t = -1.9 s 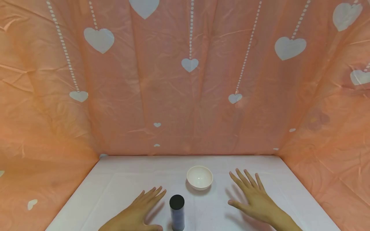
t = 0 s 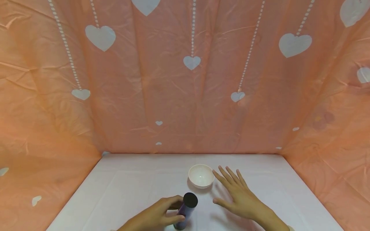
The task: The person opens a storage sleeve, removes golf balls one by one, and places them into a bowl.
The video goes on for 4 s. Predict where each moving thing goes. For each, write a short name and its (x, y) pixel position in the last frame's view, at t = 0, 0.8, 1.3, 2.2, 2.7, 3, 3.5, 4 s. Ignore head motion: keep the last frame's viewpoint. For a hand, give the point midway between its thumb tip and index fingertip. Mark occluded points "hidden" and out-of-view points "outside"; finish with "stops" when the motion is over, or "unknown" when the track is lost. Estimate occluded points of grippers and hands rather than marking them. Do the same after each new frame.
clear plastic tube: (184, 213) (182, 190) (184, 187) (187, 188) stops
black round cap: (190, 200) (195, 179) (199, 179) (202, 183) (203, 183) (203, 183) (202, 185) (204, 187)
blue golf ball: (187, 207) (190, 183) (193, 182) (196, 185) (196, 185) (197, 185) (196, 187) (197, 189)
left hand: (185, 212) (185, 190) (186, 188) (189, 191) (189, 189) (190, 189) (188, 190) (190, 194)
right hand: (211, 186) (202, 173) (198, 180) (199, 184) (201, 184) (201, 184) (199, 186) (201, 189)

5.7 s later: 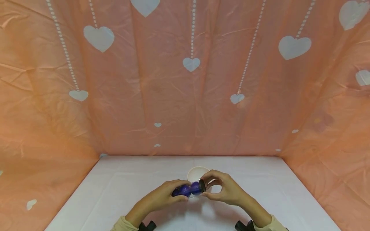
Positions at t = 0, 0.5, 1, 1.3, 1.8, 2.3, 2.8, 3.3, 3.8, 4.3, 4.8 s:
black round cap: (202, 186) (202, 189) (204, 189) (204, 190) (204, 191) (204, 192) (204, 190) (205, 191) (211, 185) (217, 189) (222, 193)
blue golf ball: (176, 192) (175, 194) (176, 193) (177, 194) (177, 194) (176, 195) (176, 195) (176, 195) (174, 195) (171, 194) (168, 194)
left hand: (188, 191) (188, 195) (188, 195) (189, 195) (188, 194) (189, 197) (188, 196) (189, 196) (187, 195) (183, 194) (181, 194)
right hand: (200, 188) (200, 191) (201, 192) (202, 192) (201, 193) (201, 193) (202, 193) (203, 194) (208, 187) (214, 189) (220, 194)

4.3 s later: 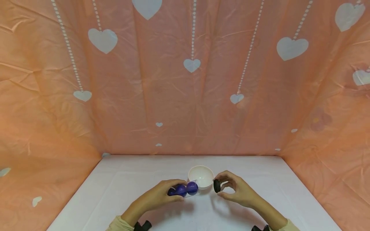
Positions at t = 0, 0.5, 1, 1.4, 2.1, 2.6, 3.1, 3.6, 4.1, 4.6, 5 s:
black round cap: (217, 186) (222, 191) (224, 191) (223, 192) (225, 194) (224, 194) (224, 194) hidden hidden hidden hidden
blue golf ball: (172, 192) (169, 192) (170, 192) (170, 191) (169, 190) (170, 189) (171, 190) (172, 190) (173, 191) (171, 187) (170, 185)
right hand: (214, 187) (220, 192) (221, 192) (220, 194) (224, 196) (218, 188) (204, 187) (198, 188) (197, 189) (197, 187) (197, 185)

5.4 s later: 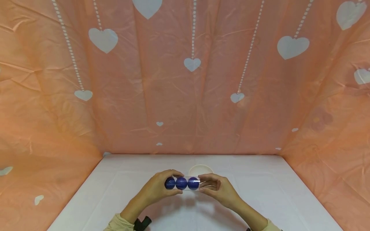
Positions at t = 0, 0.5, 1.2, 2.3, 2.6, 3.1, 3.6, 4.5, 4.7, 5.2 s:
blue golf ball: (193, 183) (194, 184) (194, 184) (200, 185) (201, 184) (202, 182) (203, 182) (206, 176) (207, 175) (208, 174)
blue golf ball: (181, 184) (181, 183) (181, 183) (188, 184) (189, 183) (190, 182) stops
blue golf ball: (170, 184) (170, 183) (171, 183) (176, 183) (177, 182) stops
right hand: (197, 185) (197, 185) (197, 185) (197, 186) (198, 185) (199, 183) (200, 182) (203, 177) (204, 176) (205, 175)

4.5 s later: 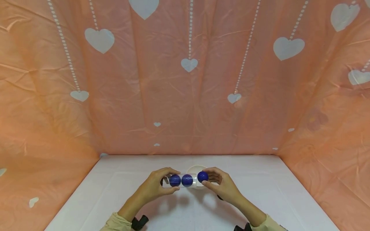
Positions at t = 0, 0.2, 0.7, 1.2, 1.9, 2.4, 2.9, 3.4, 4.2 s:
blue golf ball: (203, 176) (204, 176) (205, 174) (205, 176) (195, 179) stops
right hand: (200, 178) (201, 177) (203, 175) (202, 176) (203, 176) (202, 175) (200, 177) (197, 183) (195, 184)

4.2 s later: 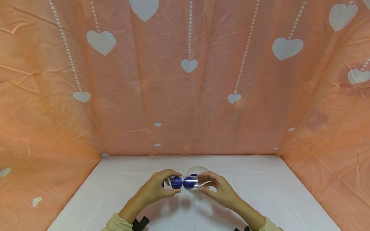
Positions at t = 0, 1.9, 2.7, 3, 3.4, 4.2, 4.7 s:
blue golf ball: (188, 183) (199, 182) (201, 180) (203, 179) (205, 175) (207, 174) (200, 182)
blue golf ball: (177, 183) (187, 183) stops
right hand: (196, 183) (197, 183) (199, 181) (200, 179) (202, 176) stops

